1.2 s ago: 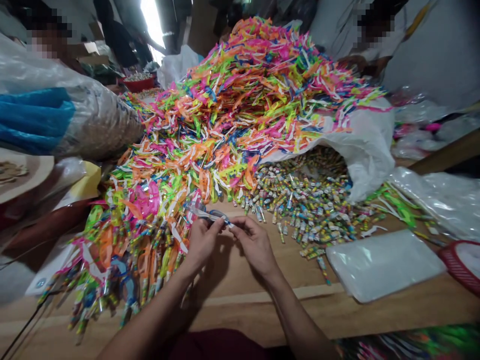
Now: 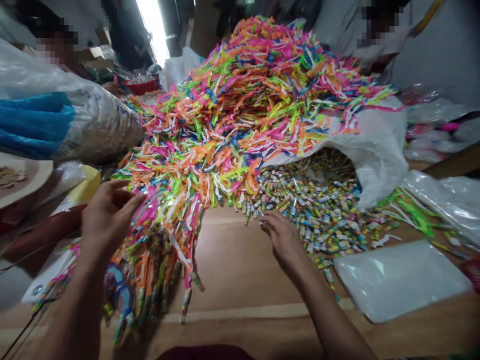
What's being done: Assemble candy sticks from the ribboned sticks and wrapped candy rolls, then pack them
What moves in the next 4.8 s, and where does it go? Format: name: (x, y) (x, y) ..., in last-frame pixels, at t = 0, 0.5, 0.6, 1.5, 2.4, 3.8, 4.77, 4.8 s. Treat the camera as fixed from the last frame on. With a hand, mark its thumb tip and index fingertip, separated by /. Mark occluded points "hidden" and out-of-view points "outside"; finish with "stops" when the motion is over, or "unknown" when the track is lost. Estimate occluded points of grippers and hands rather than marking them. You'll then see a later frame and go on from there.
orange and white ribboned stick: hidden (205, 187) (207, 187) (237, 238) (216, 225) hidden hidden hidden
orange and white ribboned stick: hidden hidden hidden hidden hidden (217, 198) (213, 223) (213, 222)
wrapped candy roll: (262, 223) (255, 241) (251, 242) (260, 222) (237, 235) hidden hidden hidden
wrapped candy roll: hidden hidden hidden hidden hidden (259, 227) (248, 230) (246, 229)
left hand: (150, 195)/(136, 186) (214, 208)/(209, 203) (215, 205)/(209, 204) (236, 236)/(239, 246) (230, 224)/(229, 235) (216, 210)/(213, 205) (239, 224)/(234, 224) (239, 224)/(234, 224)
right hand: (267, 225)/(255, 222) (264, 239)/(250, 238) (258, 239)/(249, 239) (251, 220)/(250, 216) (237, 238)/(232, 231) (261, 228)/(255, 220) (238, 229)/(238, 225) (238, 230)/(237, 223)

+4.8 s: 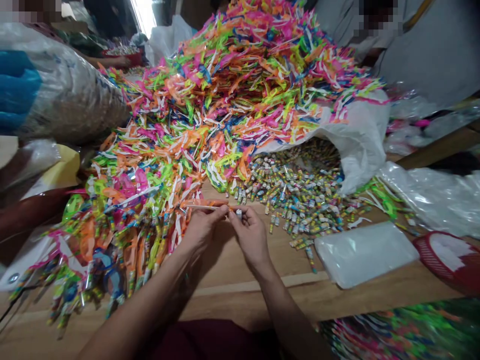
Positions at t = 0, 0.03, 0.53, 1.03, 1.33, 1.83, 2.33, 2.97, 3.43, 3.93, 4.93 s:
blue and white ribboned stick: hidden hidden hidden hidden hidden hidden (210, 177) (213, 197) (215, 197) (177, 175) hidden
wrapped candy roll: (239, 213) (238, 212) (229, 217) (221, 225) hidden hidden hidden hidden hidden hidden hidden
wrapped candy roll: hidden hidden hidden hidden hidden hidden (232, 216) (233, 212) (232, 212) (182, 210) hidden
left hand: (232, 207)/(227, 207) (232, 206)/(227, 207) (229, 203)/(224, 218) (230, 214)/(219, 224) (153, 186)/(131, 168) (222, 181)/(212, 173) (215, 185)/(208, 183) (225, 195)/(218, 197) (235, 204)/(224, 204) (186, 193)/(176, 181) (220, 192)/(209, 193)
right hand: (230, 212)/(229, 208) (230, 212)/(229, 207) (230, 219)/(225, 213) (220, 227)/(223, 214) (244, 205)/(237, 205) (243, 218)/(232, 217) (234, 218)/(230, 217) (233, 214)/(230, 208) (233, 217)/(234, 209) (249, 218)/(245, 215) (244, 209)/(245, 204)

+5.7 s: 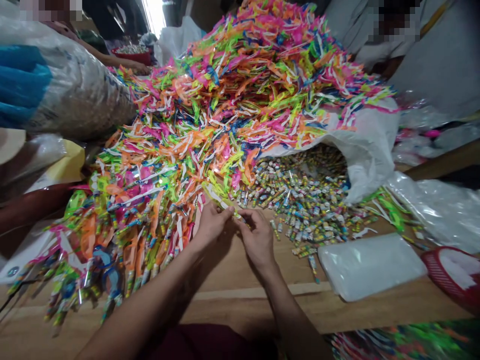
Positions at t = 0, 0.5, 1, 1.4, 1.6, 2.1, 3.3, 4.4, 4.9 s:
yellow and white ribboned stick: (221, 201) (211, 208) hidden hidden hidden hidden hidden hidden hidden
yellow and white ribboned stick: hidden hidden hidden hidden hidden hidden hidden (235, 208) (215, 204)
wrapped candy roll: (239, 217) (228, 222) hidden hidden hidden hidden hidden hidden hidden
wrapped candy roll: hidden hidden hidden hidden hidden hidden (228, 190) (254, 198) (243, 205)
left hand: (243, 207)/(230, 212) (233, 214)/(222, 225) (167, 164)/(156, 160) (211, 185)/(218, 177) (212, 183)/(218, 180) (238, 194)/(227, 203) (174, 178)/(157, 164) (227, 224)/(229, 224) (228, 203)/(220, 201)
right hand: (237, 218)/(237, 214) (229, 226)/(226, 219) (246, 208)/(240, 209) (243, 211)/(236, 205) (242, 211)/(235, 208) (240, 211)/(235, 205) (230, 198)/(223, 198) (253, 201)/(249, 195) (240, 208)/(239, 202)

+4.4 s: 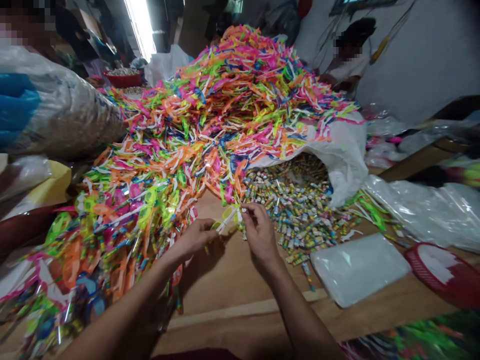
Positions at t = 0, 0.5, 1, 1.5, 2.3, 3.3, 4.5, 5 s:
yellow and white ribboned stick: (227, 221) (207, 218) (202, 217) (197, 225) hidden hidden hidden hidden
yellow and white ribboned stick: hidden hidden hidden (239, 216) (234, 212) (208, 218) (201, 221) hidden
wrapped candy roll: (245, 210) (235, 218) (225, 227) (218, 242) hidden hidden hidden hidden
wrapped candy roll: hidden hidden hidden hidden (241, 251) (234, 227) (216, 239) hidden
left hand: (220, 238)/(222, 238) (219, 217)/(212, 215) (223, 218)/(218, 233) (222, 236)/(215, 245) (236, 224)/(232, 216) (227, 218)/(222, 231) (222, 233)/(212, 241) (211, 201)/(215, 199)
right hand: (244, 213)/(240, 207) (232, 221)/(231, 215) (227, 230)/(221, 223) (217, 245)/(216, 238) (244, 249)/(238, 251) (234, 229)/(227, 218) (218, 244)/(218, 236) (257, 230)/(241, 226)

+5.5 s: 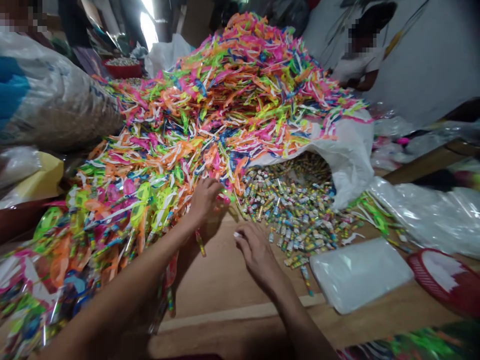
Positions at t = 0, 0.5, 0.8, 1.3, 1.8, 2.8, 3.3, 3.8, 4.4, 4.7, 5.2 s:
lime and white ribboned stick: hidden (222, 209) (212, 210) (211, 214) hidden hidden hidden hidden hidden hidden hidden
orange and white ribboned stick: hidden hidden hidden hidden hidden hidden hidden hidden (204, 186) (203, 199) (216, 221)
wrapped candy roll: (238, 235) (240, 223) (234, 225) (228, 232) hidden hidden hidden hidden hidden hidden hidden
wrapped candy roll: hidden hidden hidden hidden hidden (234, 230) (234, 231) (223, 239) hidden hidden hidden
wrapped candy roll: hidden hidden hidden hidden hidden hidden hidden hidden (262, 239) (257, 227) (242, 222)
left hand: (219, 192)/(224, 191) (231, 216)/(222, 214) (231, 216)/(221, 217) (233, 224)/(223, 226) (176, 197)/(174, 189) (231, 216)/(222, 217) (233, 220)/(224, 223) (221, 227)/(210, 229) (211, 188)/(206, 187) (207, 203)/(202, 192) (232, 222)/(227, 223)
right hand: (239, 236)/(234, 237) (237, 226)/(237, 220) (235, 229)/(232, 223) (225, 236)/(229, 230) (261, 231)/(250, 229) (234, 233)/(232, 226) (234, 234)/(231, 227) (227, 247)/(228, 234) (266, 240)/(256, 238) (256, 229)/(252, 225) (238, 224)/(240, 220)

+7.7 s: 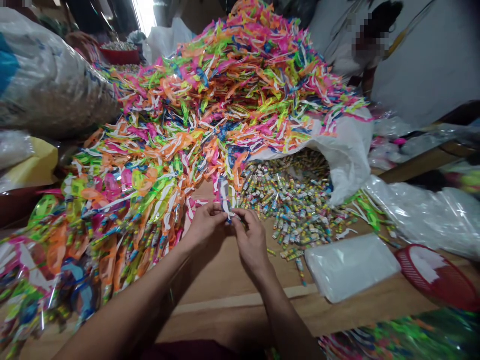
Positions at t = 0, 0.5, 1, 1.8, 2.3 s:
blue and white ribboned stick: (225, 201) (212, 202) (213, 203) (148, 217) (103, 227)
left hand: (235, 214)/(227, 213) (229, 209)/(217, 212) (230, 211)/(219, 211) (188, 191)/(189, 186) (216, 212)/(217, 204)
right hand: (236, 217)/(231, 212) (234, 222)/(228, 214) (236, 222)/(231, 217) (237, 206)/(231, 203) (245, 217)/(237, 212)

